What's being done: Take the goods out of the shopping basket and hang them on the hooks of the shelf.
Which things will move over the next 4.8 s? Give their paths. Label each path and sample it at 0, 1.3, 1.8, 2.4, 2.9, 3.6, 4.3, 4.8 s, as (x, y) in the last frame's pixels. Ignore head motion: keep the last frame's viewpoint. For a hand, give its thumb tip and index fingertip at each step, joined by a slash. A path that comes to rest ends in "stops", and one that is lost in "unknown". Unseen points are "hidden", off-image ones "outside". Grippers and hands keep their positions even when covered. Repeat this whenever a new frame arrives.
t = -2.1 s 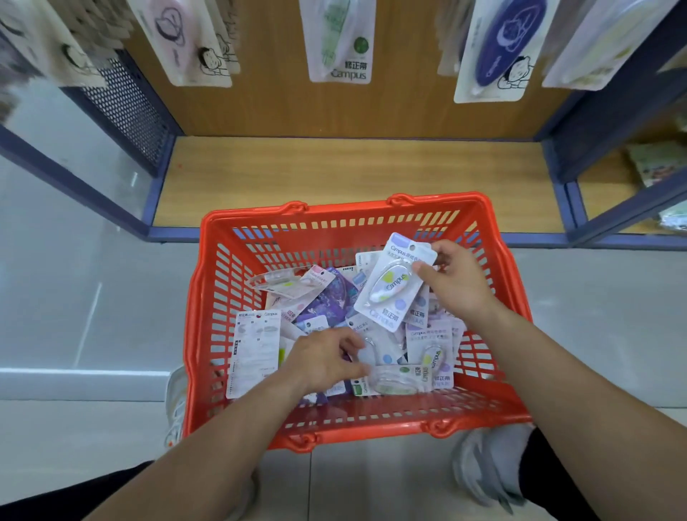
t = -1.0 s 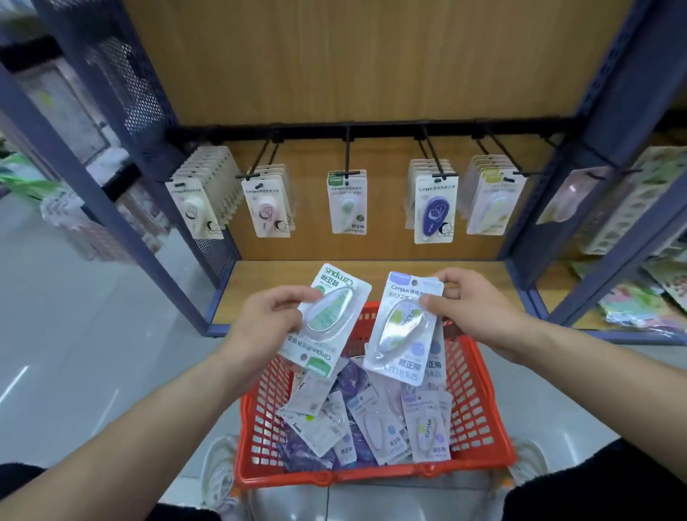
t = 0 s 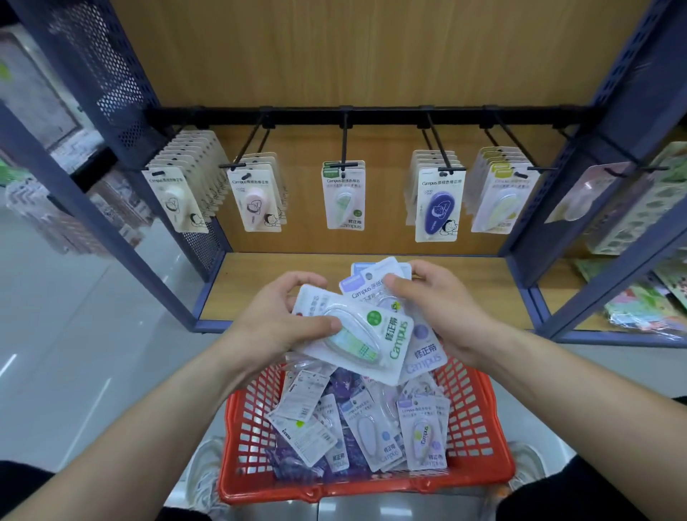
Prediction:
green correction tape pack: (354, 333) (343, 288) (371, 260) (369, 234) (351, 209) (342, 204) stops
purple-label correction tape pack: (399, 312) (356, 356) (340, 306) (284, 254) (285, 243) (293, 244) (410, 216) (425, 148)
blue-label correction tape pack: (370, 269) hidden (315, 271) (254, 227) (260, 222) (265, 228) (357, 209) (349, 138)
left hand: (339, 330)/(328, 287) (335, 273)/(320, 249) (354, 310)/(333, 246) (282, 250)/(264, 226) (278, 244)/(265, 224) (293, 250)/(272, 227) (368, 221)/(348, 201) (358, 155)/(338, 123)
right hand: (386, 279)/(382, 283) (333, 298)/(328, 274) (366, 264)/(367, 247) (364, 237)/(370, 224) (352, 211)/(353, 202) (314, 235)/(319, 243) (419, 219)/(426, 223) (437, 145)/(441, 145)

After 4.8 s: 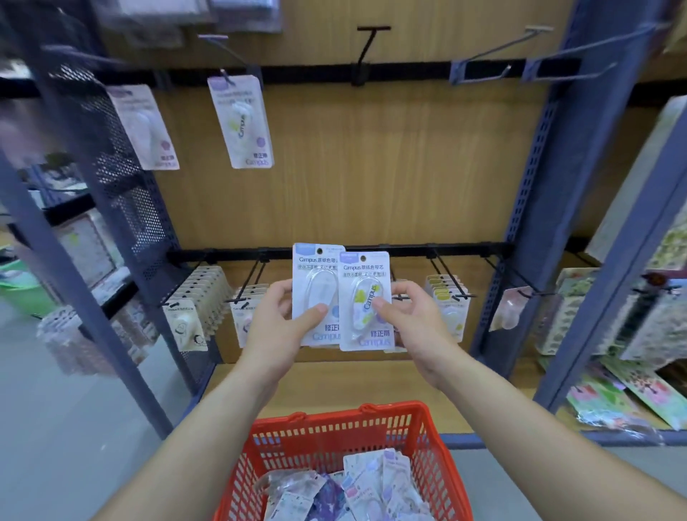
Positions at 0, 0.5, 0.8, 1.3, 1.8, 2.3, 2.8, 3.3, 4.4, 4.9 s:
purple-label correction tape pack: (365, 301) (279, 197) (246, 137) (225, 117) (222, 123) (236, 124) stops
blue-label correction tape pack: (318, 294) (220, 196) (176, 196) (157, 196) (151, 202) (150, 203) (213, 212) (376, 146) (368, 115) (365, 115)
left hand: (323, 305)/(310, 285) (226, 212)/(209, 188) (179, 208)/(161, 185) (158, 207)/(138, 184) (150, 213)/(131, 191) (149, 213)/(131, 194) (204, 227)/(195, 202) (290, 211)/(282, 185) (294, 211)/(287, 190) (323, 328)/(313, 300)
right hand: (374, 297)/(379, 294) (287, 190)/(298, 187) (254, 130)/(264, 127) (237, 107)/(246, 105) (234, 121)/(245, 117) (249, 134)/(273, 134) (220, 206)/(220, 206) (388, 141)/(388, 134) (377, 131)/(380, 128) (370, 306)/(382, 295)

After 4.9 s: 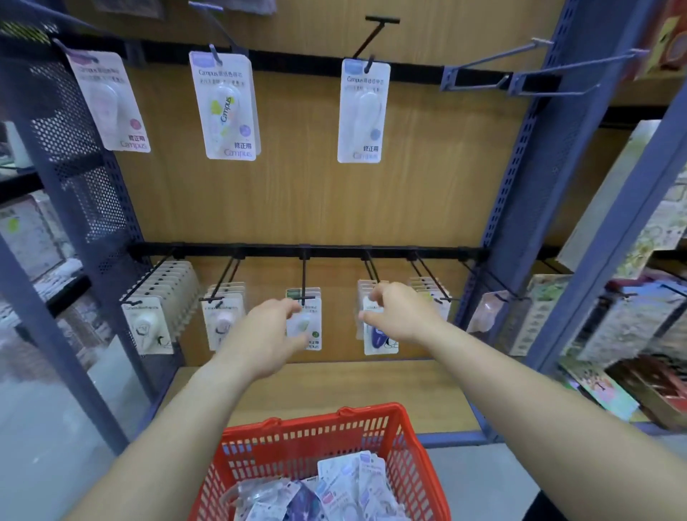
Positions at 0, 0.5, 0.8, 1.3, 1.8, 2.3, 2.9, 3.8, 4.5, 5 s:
purple-label correction tape pack: hidden outside outside outside outside (333, 483) (310, 492) hidden hidden hidden
purple-label correction tape pack: hidden hidden hidden hidden (337, 508) (316, 468) (294, 474) hidden hidden hidden
purple-label correction tape pack: hidden hidden hidden hidden hidden hidden outside (315, 501) (302, 480) (281, 437)
purple-label correction tape pack: hidden hidden hidden hidden hidden hidden hidden outside outside (365, 493)
left hand: (311, 333)/(300, 302) outside/(265, 495) outside outside/(340, 486) (337, 511)/(332, 490) (334, 496)/(320, 483) (315, 498)/(298, 489) (327, 506)/(310, 487) (312, 479)/(295, 465) (293, 436)/(273, 424)
right hand: (359, 310)/(370, 299) (365, 483)/(374, 466) outside/(377, 483) outside/(377, 514) (361, 520)/(370, 506) (334, 466)/(337, 462) outside/(349, 495) (360, 471)/(360, 468) outside/(366, 518) (353, 471)/(356, 465)

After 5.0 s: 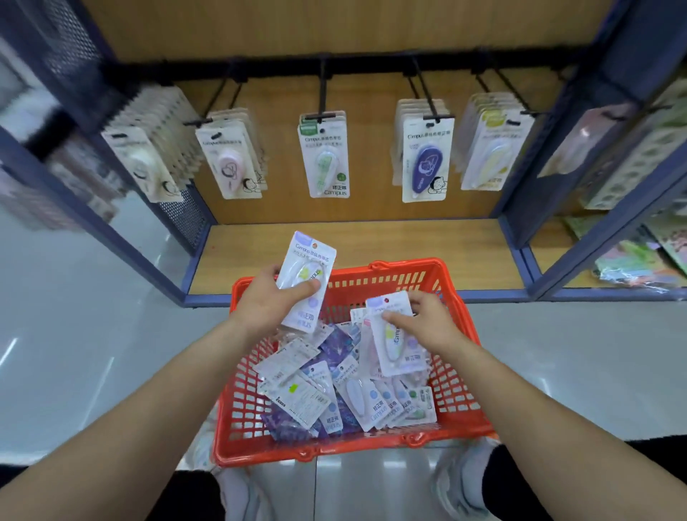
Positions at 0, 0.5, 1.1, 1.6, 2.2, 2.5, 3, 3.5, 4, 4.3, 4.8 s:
purple-label correction tape pack: (305, 281) (263, 251) outside outside outside outside outside outside outside outside outside
purple-label correction tape pack: (396, 334) (337, 250) outside outside outside outside outside outside hidden hidden hidden
left hand: (317, 280)/(297, 269) (307, 245)/(261, 226) (157, 21)/outside outside outside outside outside outside outside outside outside
right hand: (384, 315)/(387, 310) (330, 226)/(336, 199) outside/(249, 0) outside outside outside outside outside outside outside outside

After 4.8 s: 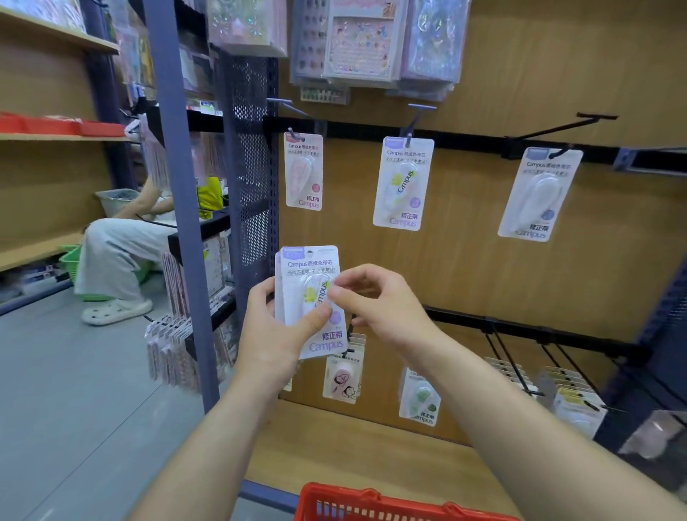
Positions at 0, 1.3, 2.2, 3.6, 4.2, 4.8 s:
purple-label correction tape pack: (315, 301) (404, 195) (403, 183) hidden hidden hidden
purple-label correction tape pack: hidden (297, 294) (307, 291) (414, 173) (404, 181) hidden
left hand: (334, 308)/(292, 279) (298, 292)/(280, 270) (308, 292)/(292, 266) (402, 172)/(426, 130) (388, 266)/(377, 245) outside
right hand: (329, 289)/(335, 284) (415, 179)/(417, 184) (416, 169)/(418, 180) (473, 276)/(476, 268) (469, 317)/(471, 306) outside

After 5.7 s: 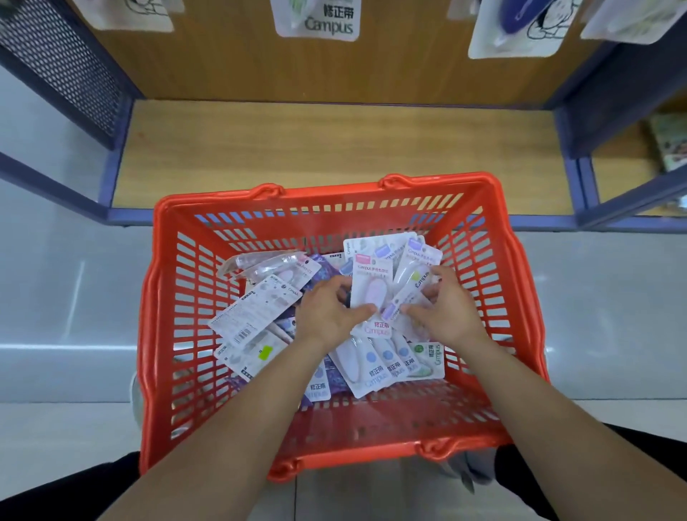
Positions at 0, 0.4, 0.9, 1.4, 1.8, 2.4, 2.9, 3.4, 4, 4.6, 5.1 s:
pink correction tape pack: (371, 295) (342, 284) (343, 279) hidden hidden hidden hidden hidden hidden hidden hidden
purple-label correction tape pack: (409, 299) (403, 290) (363, 294) (340, 291) (336, 289) hidden hidden hidden hidden hidden hidden
purple-label correction tape pack: hidden hidden hidden (400, 282) (406, 269) (339, 287) (305, 285) (284, 234) (281, 37) hidden hidden
blue-label correction tape pack: (357, 363) (357, 363) (357, 363) (357, 363) (357, 363) (357, 363) (352, 359) (401, 255) hidden hidden hidden
left hand: (376, 306)/(359, 292) (336, 299)/(330, 275) (366, 298)/(347, 276) (346, 290)/(327, 274) (341, 283)/(325, 274) (343, 289)/(320, 267) (311, 283)/(282, 265) (290, 228)/(240, 191) unknown
right hand: (405, 308)/(429, 268) (408, 270)/(405, 272) (397, 261)/(402, 269) (405, 299)/(428, 264) (407, 272)/(410, 263) (377, 284)/(372, 286) (349, 360)/(369, 348) (407, 234)/(406, 242) unknown

